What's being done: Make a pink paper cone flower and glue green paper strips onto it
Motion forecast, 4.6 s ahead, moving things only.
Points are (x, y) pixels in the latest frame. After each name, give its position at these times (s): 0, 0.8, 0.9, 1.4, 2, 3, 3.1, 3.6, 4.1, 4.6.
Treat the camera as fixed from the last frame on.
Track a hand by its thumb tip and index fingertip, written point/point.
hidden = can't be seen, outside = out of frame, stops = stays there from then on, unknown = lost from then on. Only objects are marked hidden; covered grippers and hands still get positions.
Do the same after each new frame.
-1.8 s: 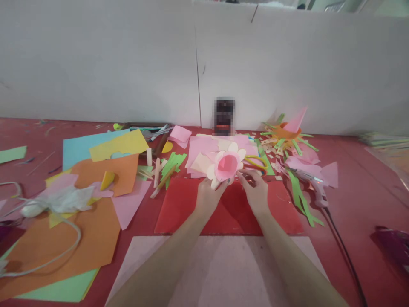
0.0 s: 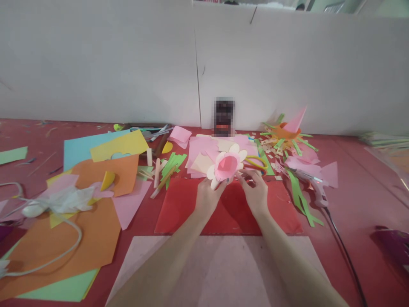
pink paper cone flower with cream petals: (227, 166) (229, 168) (229, 167) (228, 165) (228, 178) (223, 179) (225, 182) (228, 183) (229, 184) (225, 180)
left hand: (225, 180)/(222, 183) (226, 182)/(223, 184) (226, 182)/(223, 185) (231, 181)/(224, 182) (213, 176)/(215, 171) (225, 181)/(217, 162) (229, 185)/(220, 163) (231, 190)/(216, 159) (232, 191)/(227, 163) (229, 188)/(218, 161)
right hand: (240, 176)/(239, 172) (241, 175)/(239, 175) (242, 175)/(240, 174) (252, 172)/(246, 173) (242, 180)/(241, 174) (244, 180)/(238, 176) (244, 179)/(238, 176) (246, 175)/(244, 172) (240, 178)/(241, 174) (241, 180)/(240, 175)

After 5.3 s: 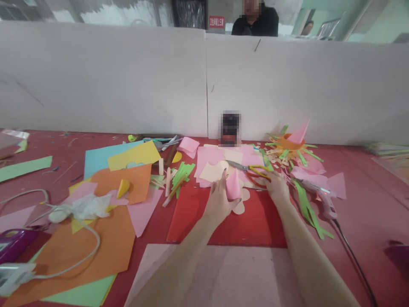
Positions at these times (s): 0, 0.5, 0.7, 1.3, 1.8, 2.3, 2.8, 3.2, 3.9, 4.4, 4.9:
pink paper cone flower with cream petals: (235, 189) (234, 189) (234, 189) (234, 190) (234, 189) (235, 189) (241, 198) (242, 197) (242, 195) stops
left hand: (237, 199)/(226, 170) (238, 199)/(226, 170) (238, 199)/(226, 170) (237, 199)/(228, 171) (237, 199)/(228, 170) (237, 200)/(230, 171) (244, 209)/(235, 174) (243, 210)/(236, 174) (244, 207)/(237, 174) stops
right hand: (263, 177)/(260, 174) (266, 173)/(264, 173) (266, 173)/(262, 173) (271, 180)/(267, 184) (274, 181)/(269, 185) (273, 180)/(267, 184) (242, 194)/(239, 181) (240, 192)/(241, 185) (244, 190)/(241, 180) (264, 179)/(259, 185) (265, 175)/(260, 181)

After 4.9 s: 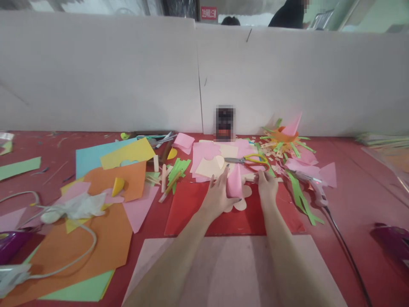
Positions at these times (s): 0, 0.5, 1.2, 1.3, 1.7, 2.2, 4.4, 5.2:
pink paper cone flower with cream petals: (236, 186) (231, 184) (237, 182) (237, 182) (237, 184) (237, 184) (229, 191) (229, 191)
left hand: (237, 199)/(229, 168) (235, 196)/(224, 166) (232, 185)/(225, 166) (232, 185)/(226, 167) (230, 184)/(233, 175) (228, 182)/(233, 176) (154, 185)/(157, 182) (175, 175)/(169, 173)
right hand: (259, 168)/(254, 174) (232, 177)/(234, 171) (243, 172)/(241, 165) stops

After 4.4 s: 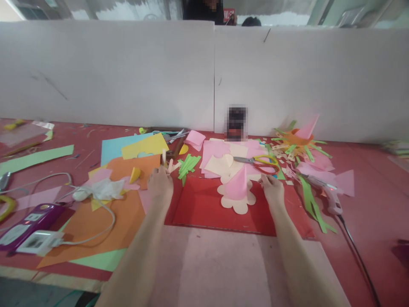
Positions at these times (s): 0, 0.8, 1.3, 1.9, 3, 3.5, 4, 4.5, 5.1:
pink paper cone flower with cream petals: (237, 188) (237, 188) (237, 188) (237, 188) (237, 188) (237, 187) (242, 177) (241, 174) (241, 173)
bunch of green paper strips: (188, 166) (189, 163) (193, 162) (191, 154) (217, 178) stops
left hand: (167, 176)/(169, 174) (186, 169)/(180, 166) (188, 167)/(186, 166) (188, 160)/(186, 159) (213, 176)/(214, 176) stops

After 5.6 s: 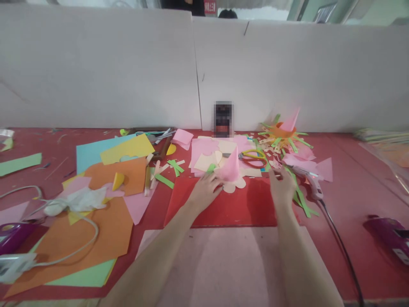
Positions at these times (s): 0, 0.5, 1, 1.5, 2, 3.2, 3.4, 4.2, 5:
bunch of green paper strips: (210, 171) (210, 169) (210, 169) (210, 169) (212, 169) (213, 168) (213, 168) (212, 168) (206, 179)
pink hot glue gun: (313, 179) (313, 179) (312, 180) (322, 166) (281, 168) (253, 177) (254, 177) (257, 176) (285, 174)
left hand: (221, 185)/(224, 185) (221, 187)/(225, 186) (219, 186)/(225, 186) (220, 187)/(224, 186) (219, 185)/(224, 184) (221, 184)/(222, 183) (220, 184)/(222, 183) (220, 184)/(221, 183) (203, 174)/(202, 175)
right hand: (272, 170)/(271, 172) (290, 177)/(288, 168) (308, 187)/(319, 187) (312, 180)/(325, 174) (272, 179)/(283, 173) (256, 190)/(261, 183) (257, 189)/(261, 183) (259, 189)/(264, 181) (287, 179)/(291, 177)

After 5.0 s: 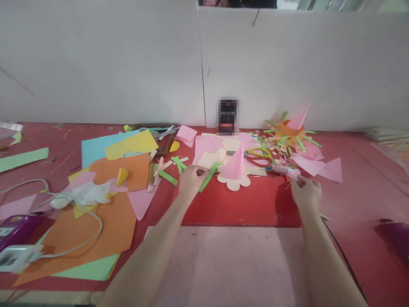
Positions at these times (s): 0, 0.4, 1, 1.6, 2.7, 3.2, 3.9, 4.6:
bunch of green paper strips: (209, 177) (209, 175) (213, 169) (208, 176) stops
single green paper strip: hidden hidden (228, 170) (237, 190) (232, 194) stops
left hand: (206, 171)/(206, 172) (205, 174)/(206, 172) (223, 179)/(222, 181) (231, 193)/(232, 197) (228, 196)/(225, 201) (229, 197)/(231, 191) (237, 214)/(236, 192) (237, 213)/(234, 193)
right hand: (293, 179)/(297, 176) (261, 179)/(259, 178) (257, 174)/(255, 175) (243, 179)/(242, 183) (241, 184)/(239, 184) (241, 184)/(239, 185) (242, 183)/(237, 184) (241, 188)/(234, 185)

